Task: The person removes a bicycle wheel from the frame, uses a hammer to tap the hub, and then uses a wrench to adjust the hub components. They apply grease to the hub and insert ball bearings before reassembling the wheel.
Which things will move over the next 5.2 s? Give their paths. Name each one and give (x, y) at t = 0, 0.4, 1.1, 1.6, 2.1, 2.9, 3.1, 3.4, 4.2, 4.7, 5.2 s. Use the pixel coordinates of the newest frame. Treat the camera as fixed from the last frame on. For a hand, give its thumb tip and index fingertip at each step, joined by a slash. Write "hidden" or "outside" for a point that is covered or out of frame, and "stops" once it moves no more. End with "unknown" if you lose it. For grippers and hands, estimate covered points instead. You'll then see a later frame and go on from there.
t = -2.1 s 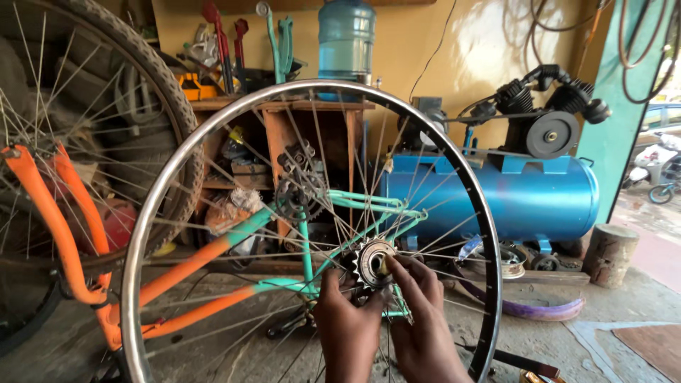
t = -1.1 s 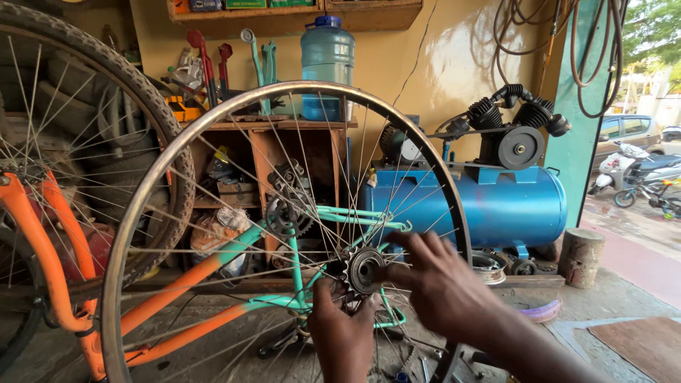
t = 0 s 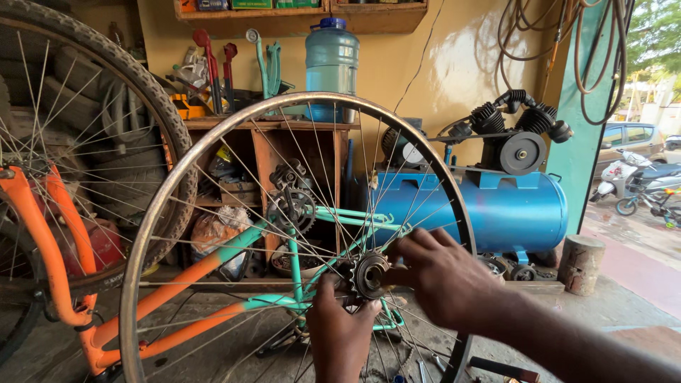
spoked bicycle wheel without tire: (303, 271) (298, 266) (276, 256) (274, 255) (272, 254) (272, 250) (270, 249) (273, 250) (292, 247) (319, 281) (331, 280)
left hand: (378, 301)/(344, 279) (373, 297)/(345, 284) (362, 298)/(334, 283) (355, 293)/(326, 280) (348, 290)/(322, 277) (348, 291)/(327, 285) (353, 290)/(321, 276) (345, 290)/(323, 279) (360, 298)/(328, 275) (375, 319)/(344, 278) (382, 319)/(350, 276)
right hand: (411, 287)/(376, 277) (399, 297)/(380, 270) (318, 291)/(341, 273) (333, 278)/(313, 287) (375, 304)/(364, 272) (348, 310)/(343, 272) (374, 309)/(358, 269) (366, 293)/(348, 267) (399, 299)/(355, 268) (435, 290)/(405, 271) (425, 286)/(378, 289)

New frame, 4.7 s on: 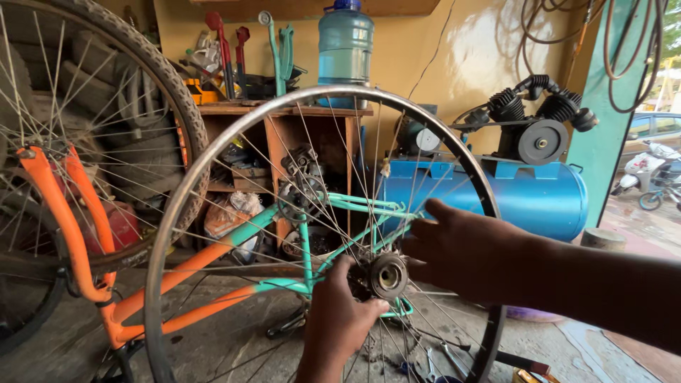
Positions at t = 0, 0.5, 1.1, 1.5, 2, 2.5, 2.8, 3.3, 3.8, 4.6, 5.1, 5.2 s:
spoked bicycle wheel without tire: (330, 266) (343, 265) (347, 271) (351, 271) (344, 270) (342, 262) (339, 246) (328, 244) (345, 251) (317, 239) (320, 248) (324, 249)
left hand: (385, 305)/(355, 264) (392, 305)/(361, 261) (395, 311)/(366, 269) (396, 313)/(367, 268) (391, 310)/(365, 274) (393, 301)/(361, 272) (391, 287)/(373, 270) (390, 288)/(349, 260) (398, 293)/(360, 258) (387, 283)/(351, 258) (378, 295)/(340, 270) (378, 292)/(343, 269)
right hand: (449, 278)/(418, 258) (438, 273)/(389, 275) (449, 275)/(393, 273) (444, 277)/(391, 280) (434, 289)/(403, 264) (430, 306)/(399, 278) (418, 301)/(394, 270) (422, 303)/(401, 272) (435, 293)/(393, 255) (429, 285)/(414, 273) outside outside

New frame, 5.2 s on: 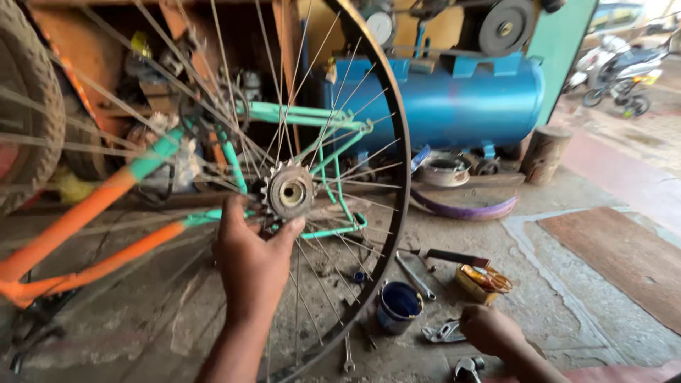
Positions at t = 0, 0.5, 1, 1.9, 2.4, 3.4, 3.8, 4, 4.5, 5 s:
spoked bicycle wheel without tire: (213, 176) (237, 205) (227, 231) (229, 245) (239, 241) stops
small green plastic container: hidden hidden hidden (452, 275) (350, 247) (281, 281) (281, 276) (288, 281) (295, 283) (295, 278)
round brown lid: hidden hidden hidden hidden (365, 227) (330, 324) (320, 350) stops
small clear plastic packet: hidden hidden hidden hidden hidden (281, 284) (281, 280) (288, 280) (292, 272) (298, 256)
left hand: (300, 221)/(253, 198) (288, 260)/(259, 229) (283, 270)/(265, 243) (271, 269)/(240, 241) (370, 286)/(329, 210) (302, 299)/(272, 262) (303, 290)/(270, 265) (314, 293)/(280, 264) (315, 292)/(287, 274) (317, 289)/(287, 269)
right hand: (460, 317)/(463, 317) (490, 329)/(507, 323) (504, 347)/(502, 333) (452, 270)/(460, 244) (352, 260)/(351, 197) (339, 310)/(337, 301) (313, 248)/(316, 241) (287, 271)/(288, 259) (297, 258)/(302, 250) (307, 247)/(307, 240)

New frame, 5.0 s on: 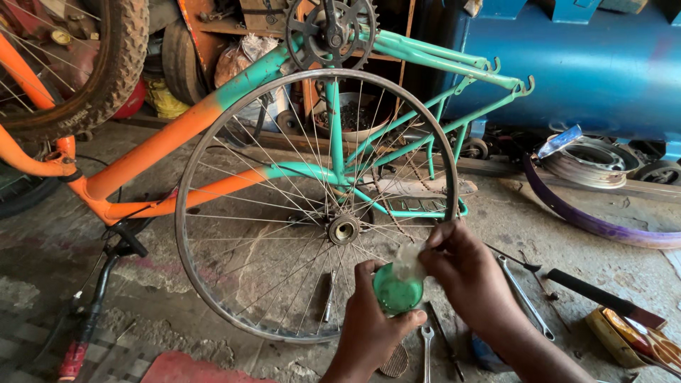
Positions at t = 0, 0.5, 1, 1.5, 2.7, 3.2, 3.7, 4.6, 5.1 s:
small green plastic container: (397, 289) (389, 279) (390, 274) (393, 244) outside hidden hidden hidden hidden
bunch of steel ball bearings: hidden (381, 292) (381, 285) hidden (346, 278) (341, 281) (345, 282) (341, 275) (332, 292)
thin dark metal rod: (444, 340) (444, 340) (444, 340) (444, 340) (444, 335) (444, 321) (428, 303) hidden hidden
left hand: (425, 314)/(385, 269) (409, 303)/(375, 253) (407, 297)/(380, 245) (341, 246)/(359, 233) (325, 247)/(355, 235) (321, 246)/(354, 235) (315, 248)/(353, 234) (295, 248)/(344, 213) (293, 266)/(337, 242)
right hand: (424, 254)/(427, 246) (441, 312)/(436, 307) (439, 266)/(424, 266) (413, 243)/(415, 226) outside/(468, 376) (445, 354)/(443, 352) (443, 305)/(445, 300) (352, 289)/(346, 273) (334, 299)/(329, 295)

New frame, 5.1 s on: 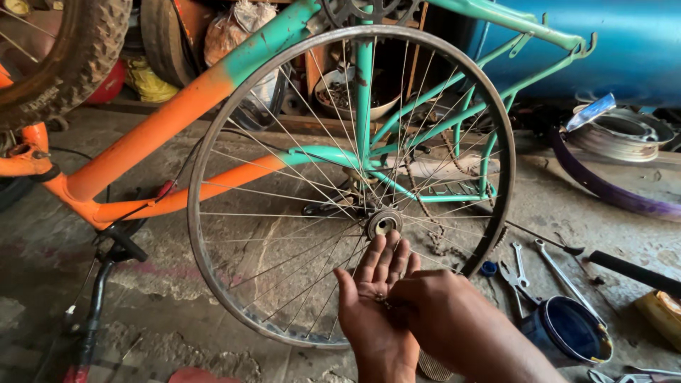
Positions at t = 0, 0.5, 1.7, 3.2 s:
bunch of steel ball bearings: (383, 300) (359, 295) (369, 288) (362, 292)
left hand: (333, 271)/(382, 239) (304, 275)/(347, 235) (310, 261)/(352, 218) (309, 271)/(350, 236)
right hand: (392, 311)/(382, 305) (412, 232)/(415, 227) (373, 301)/(360, 282) (397, 230)/(390, 220)

